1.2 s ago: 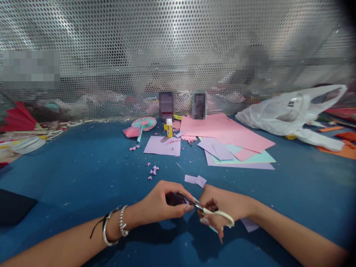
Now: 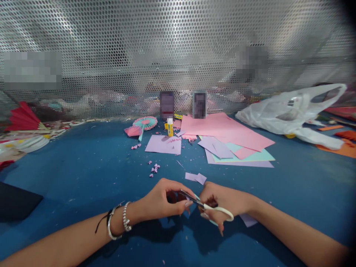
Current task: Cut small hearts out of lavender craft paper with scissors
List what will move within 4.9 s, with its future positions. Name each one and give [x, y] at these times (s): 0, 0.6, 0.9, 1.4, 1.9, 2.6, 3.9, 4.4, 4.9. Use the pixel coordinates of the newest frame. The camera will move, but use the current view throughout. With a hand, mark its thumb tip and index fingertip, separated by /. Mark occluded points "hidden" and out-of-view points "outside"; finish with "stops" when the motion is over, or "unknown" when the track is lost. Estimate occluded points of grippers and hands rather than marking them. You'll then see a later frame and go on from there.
white-handled scissors: [205, 206] [195, 198] [196, 198] [194, 197] [194, 198] [202, 194] [199, 204] stops
small folded lavender paper piece: [187, 200] [183, 182] [181, 177] [179, 174] [177, 174] [176, 175] [179, 183] [181, 186] [178, 184]
left hand: [190, 204]/[196, 198] [186, 184]/[184, 200] [182, 179]/[181, 195] [178, 175]/[176, 191] [176, 175]/[173, 190] [175, 176]/[172, 191] [178, 182]/[175, 197] [179, 185]/[174, 201] [175, 183]/[173, 198]
right hand: [210, 221]/[217, 221] [194, 205]/[203, 209] [194, 206]/[204, 212] [187, 205]/[198, 213] [190, 205]/[198, 213] [197, 201]/[207, 206] [200, 205]/[205, 207] [203, 208]/[210, 211] [202, 207]/[207, 212]

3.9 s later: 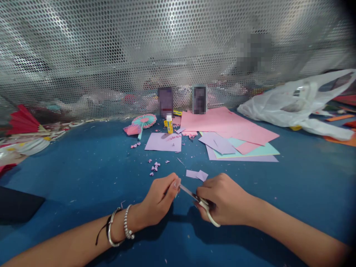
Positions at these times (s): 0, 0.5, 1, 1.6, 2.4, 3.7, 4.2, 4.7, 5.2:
white-handled scissors: [200, 202] [203, 203] [200, 203] [199, 204] [199, 196] [195, 187] [199, 182] [201, 188] [200, 192]
small folded lavender paper piece: [180, 182] [181, 184] [178, 182] [179, 181] [175, 173] [170, 171] [175, 170] [184, 181] [181, 175]
left hand: [178, 181]/[175, 196] [179, 184]/[174, 200] [175, 182]/[173, 197] [176, 182]/[175, 197] [175, 173]/[177, 186] [172, 169]/[177, 182] [176, 170]/[178, 185] [184, 180]/[185, 196] [179, 174]/[181, 187]
right hand: [202, 203]/[207, 205] [205, 206]/[212, 209] [204, 205]/[209, 210] [200, 210]/[209, 210] [199, 199]/[207, 203] [198, 189]/[192, 187] [197, 184]/[194, 181] [198, 190]/[194, 188] [199, 192]/[190, 188]

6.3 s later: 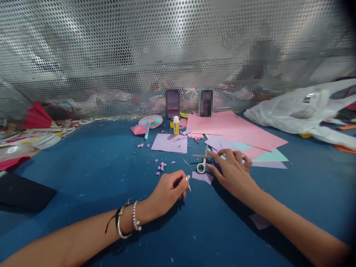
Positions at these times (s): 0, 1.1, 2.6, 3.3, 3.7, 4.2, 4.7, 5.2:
small folded lavender paper piece: [188, 177] [193, 182] [194, 189] [196, 190] [196, 189] [197, 188] [198, 192] [199, 196]
left hand: [189, 177]/[187, 190] [192, 181]/[187, 197] [192, 190]/[192, 198] [193, 195]/[192, 200] [193, 194]/[192, 199] [195, 207]/[191, 208] [196, 209]/[189, 208] [197, 209]/[189, 211]
right hand: [211, 165]/[209, 153] [196, 196]/[194, 197] [200, 196]/[201, 199] [201, 194]/[203, 198] [201, 192]/[204, 200] [201, 189]/[203, 196] [201, 197]/[204, 206] [199, 193]/[205, 207]

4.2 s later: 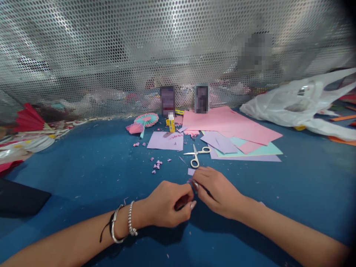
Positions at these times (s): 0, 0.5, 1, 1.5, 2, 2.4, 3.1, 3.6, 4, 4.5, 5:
small folded lavender paper piece: [192, 185] [193, 188] [194, 192] [195, 196] [195, 196] [195, 197] [196, 198] [195, 198] [195, 192] [192, 185] [190, 184]
left hand: [191, 204]/[187, 205] [192, 205]/[185, 205] [192, 205]/[185, 208] [192, 204]/[187, 208] [193, 205]/[187, 209] [193, 205]/[186, 209] [192, 205]/[187, 209] [192, 206]/[187, 210] [192, 192]/[185, 204] [191, 190]/[185, 199] [189, 182]/[186, 195]
right hand: [196, 186]/[198, 193] [196, 194]/[199, 202] [194, 190]/[200, 203] [194, 189]/[199, 204] [196, 193]/[200, 206] [196, 194]/[201, 206] [196, 195]/[202, 207] [197, 198]/[203, 208] [196, 194]/[199, 202] [197, 188]/[196, 194] [195, 187]/[194, 194]

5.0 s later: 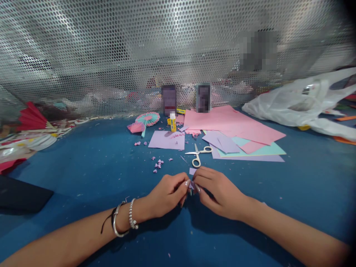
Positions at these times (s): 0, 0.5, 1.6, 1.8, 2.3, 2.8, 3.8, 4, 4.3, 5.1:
small folded lavender paper piece: [192, 184] [188, 177] [191, 178] [189, 176] [192, 182] [191, 181] [191, 180] [191, 181] [191, 180] [191, 177]
left hand: [191, 182]/[187, 194] [188, 177]/[185, 188] [191, 178]/[192, 188] [188, 175]/[192, 188] [194, 183]/[194, 187] [193, 181]/[192, 187] [193, 184]/[196, 183] [192, 184]/[196, 183] [195, 186]/[195, 183] [191, 180]/[197, 179]
right hand: [197, 187]/[196, 193] [198, 186]/[192, 180] [197, 178]/[195, 181] [197, 178]/[196, 179] [195, 170]/[196, 177] [196, 168]/[197, 177] [195, 179]/[196, 179] [194, 181]/[196, 180] [196, 179]/[196, 178] [200, 180]/[196, 179]

